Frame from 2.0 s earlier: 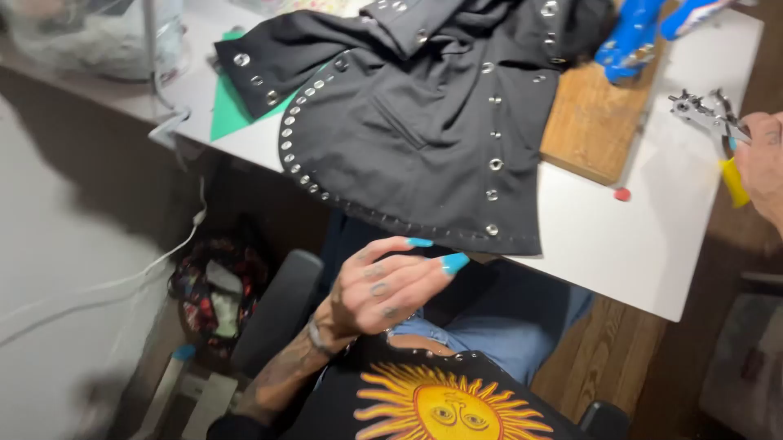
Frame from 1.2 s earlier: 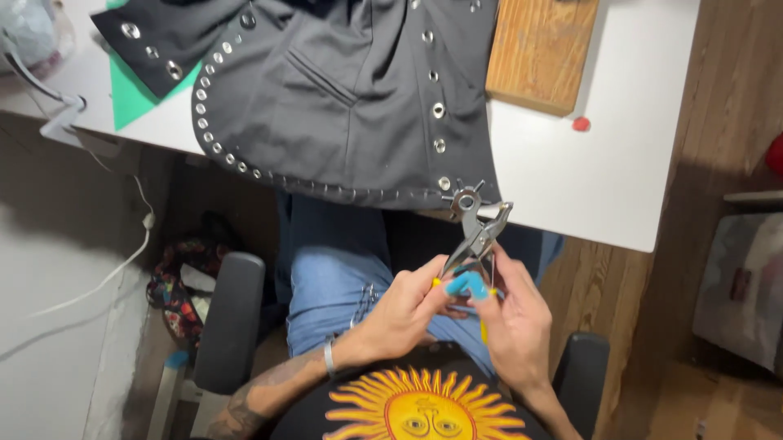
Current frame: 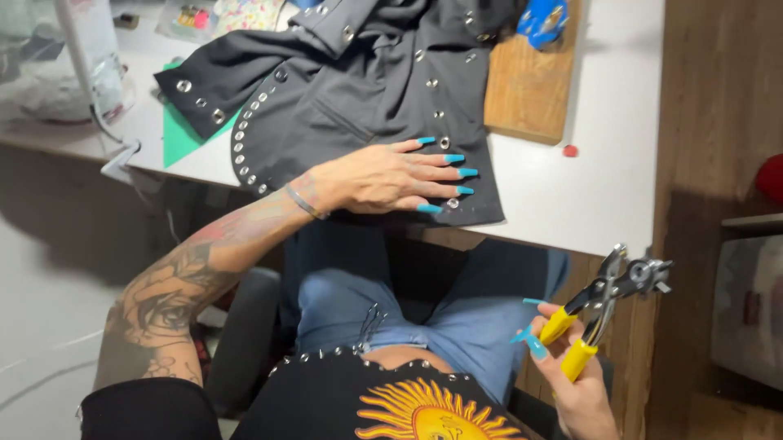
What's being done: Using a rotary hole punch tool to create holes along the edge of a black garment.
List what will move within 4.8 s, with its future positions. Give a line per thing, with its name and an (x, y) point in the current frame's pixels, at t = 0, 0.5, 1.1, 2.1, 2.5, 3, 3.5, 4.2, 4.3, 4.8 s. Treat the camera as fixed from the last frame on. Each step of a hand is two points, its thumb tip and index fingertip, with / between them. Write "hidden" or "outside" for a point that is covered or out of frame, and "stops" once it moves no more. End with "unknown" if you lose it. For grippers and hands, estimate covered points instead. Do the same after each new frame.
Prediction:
rotary hole punch pliers with yellow handles: (597, 306) (520, 301) (420, 302) (407, 281) (404, 270) (402, 271) (402, 275) (405, 277) (405, 277) (401, 265)
black jacket with metal eyelets: (373, 108) (419, 119) (411, 132) (401, 133) (393, 134) (401, 137) stops
left hand: (428, 212)/(466, 193) (532, 188)/(541, 161) (346, 246)/(338, 237) (371, 211)/(368, 237) (368, 207)/(357, 232) (363, 214)/(377, 234) (365, 216)/(380, 236) (361, 213)/(381, 236) (360, 212)/(381, 235) (402, 272)/(407, 268)
right hand: (535, 348)/(542, 312) (488, 351)/(481, 316) (400, 354)/(395, 335) (387, 329)/(380, 319) (382, 314)/(377, 303) (380, 315)/(376, 297) (376, 314)/(378, 299) (381, 317)/(382, 303) (380, 317)/(382, 305) (382, 313)/(389, 313)

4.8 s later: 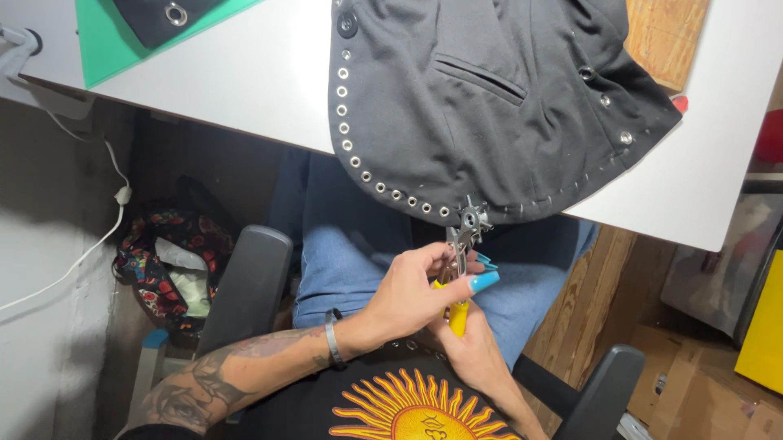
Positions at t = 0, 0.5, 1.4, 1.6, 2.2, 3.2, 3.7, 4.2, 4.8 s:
left hand: (480, 282)/(475, 269) (474, 276)/(467, 273) (429, 210)/(415, 250) (425, 213)/(405, 261) (413, 212)/(442, 223) stops
right hand: (428, 310)/(429, 304) (427, 311)/(430, 308) (413, 307)/(424, 313) (412, 300)/(423, 311) (439, 303)/(420, 307) (443, 294)/(428, 310) stops

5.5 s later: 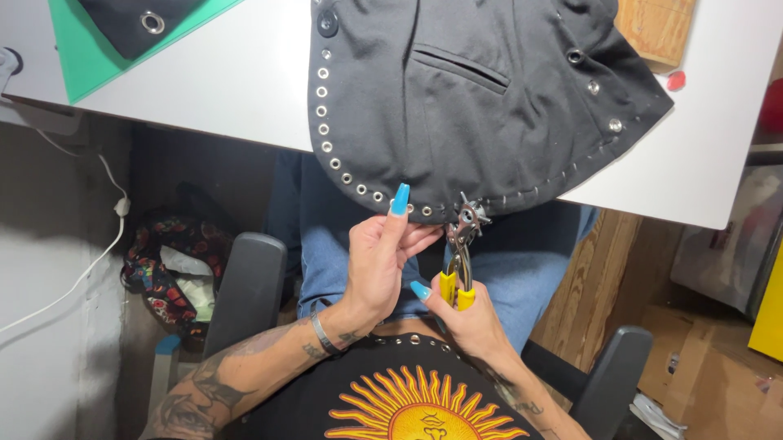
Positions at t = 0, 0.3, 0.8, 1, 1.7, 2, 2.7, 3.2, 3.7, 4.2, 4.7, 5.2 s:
rotary hole punch pliers with yellow handles: (460, 253) (457, 256) (473, 257) (473, 254) (469, 253) (470, 254) (463, 252) (481, 258) (477, 256) (476, 254) (480, 259) (464, 258)
left hand: (402, 207)/(434, 213) (417, 205)/(438, 215) (426, 210)/(444, 214) (419, 204)/(450, 215) (411, 206)/(444, 216) (411, 206)/(444, 216) (423, 209)/(439, 211) (415, 207)/(440, 214) (416, 210)/(452, 219) (414, 213)/(447, 220) (416, 214)/(450, 224) (424, 215)/(446, 214)
right hand: (421, 290)/(442, 308) (430, 296)/(420, 295) (447, 300)/(436, 290) (447, 298)/(435, 289) (446, 293)/(435, 294) (444, 292)/(437, 298) (429, 287)/(436, 296) (449, 303)/(442, 291) (447, 297)/(440, 293) (446, 295)/(440, 298) (441, 294)/(452, 305) (431, 294)/(438, 303)

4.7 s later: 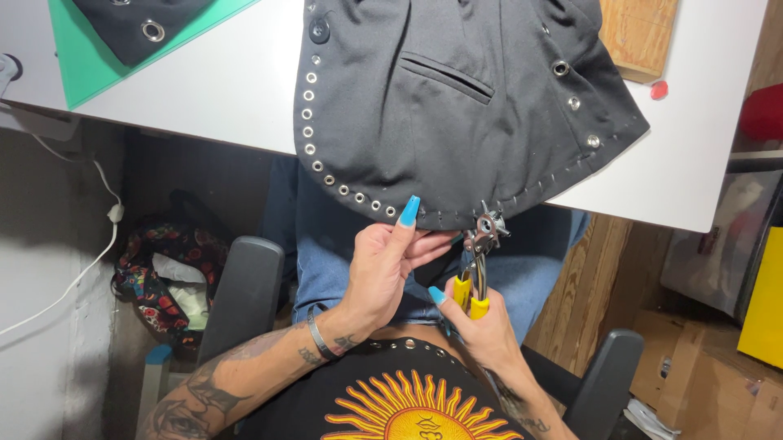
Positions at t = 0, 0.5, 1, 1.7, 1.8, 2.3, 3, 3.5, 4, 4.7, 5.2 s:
rotary hole punch pliers with yellow handles: (475, 260) (459, 259) (477, 257) (472, 255) (473, 255) (473, 255) (471, 257) (480, 254) (502, 252) stops
left hand: (412, 215)/(446, 224) (420, 216)/(441, 215) (410, 209)/(440, 203) (411, 214)/(442, 220) (410, 215)/(442, 219) (410, 214)/(442, 215) (427, 221)/(443, 224) (457, 223)/(470, 226) (469, 223)/(482, 224) (459, 220)/(477, 226) (459, 220)/(477, 231)
right hand: (437, 295)/(447, 306) (427, 295)/(434, 304) (445, 301)/(437, 289) (448, 300)/(438, 290) (449, 300)/(438, 291) (447, 299)/(438, 294) (429, 294)/(438, 302) (453, 299)/(446, 288) (479, 299)/(469, 287) stops

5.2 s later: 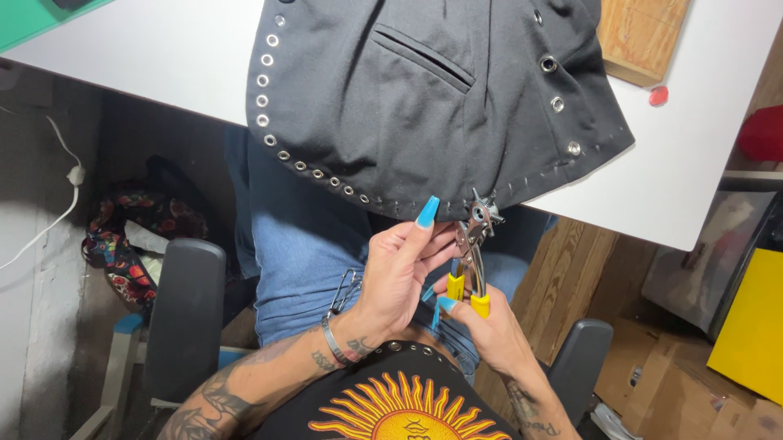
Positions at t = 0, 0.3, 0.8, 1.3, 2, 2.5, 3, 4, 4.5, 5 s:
left hand: (428, 218)/(446, 232) (428, 218)/(445, 232) (427, 218)/(443, 234) (426, 221)/(441, 231) (427, 223)/(440, 229) (489, 292)/(470, 272) (494, 296)/(475, 275) (405, 198)/(425, 211) (387, 201)/(408, 217) (387, 197)/(406, 192)
right hand: (448, 301)/(436, 293) (448, 301)/(436, 296) (436, 296)/(441, 305) (436, 301)/(432, 296) (437, 297)/(438, 301) (435, 303)/(446, 312) (439, 320)/(450, 326) (436, 307)/(425, 300) (442, 306)/(418, 309) (451, 297)/(428, 300)

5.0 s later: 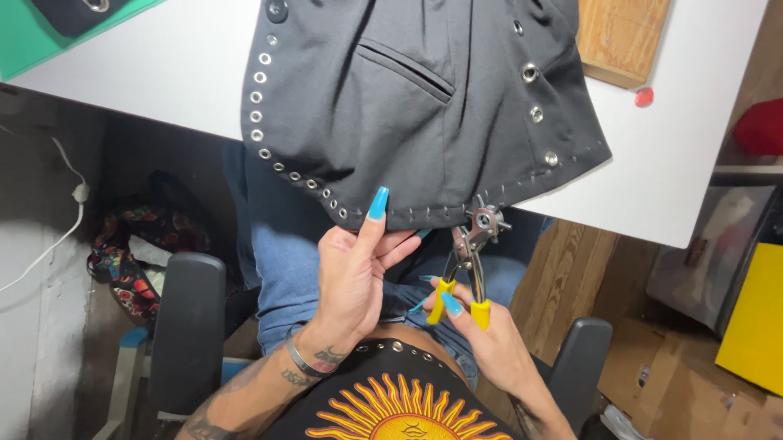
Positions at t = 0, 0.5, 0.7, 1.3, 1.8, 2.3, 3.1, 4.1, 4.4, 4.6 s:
rotary hole punch pliers with yellow handles: (466, 259) (467, 256) (468, 256) (476, 259) (473, 257) (482, 254) stops
right hand: (448, 303)/(426, 307) (450, 301)/(433, 309) (450, 300)/(433, 313) (440, 311)/(449, 303) (433, 295)/(443, 300) (457, 303)/(440, 285) (459, 301)/(441, 291) (458, 301)/(440, 295) stops

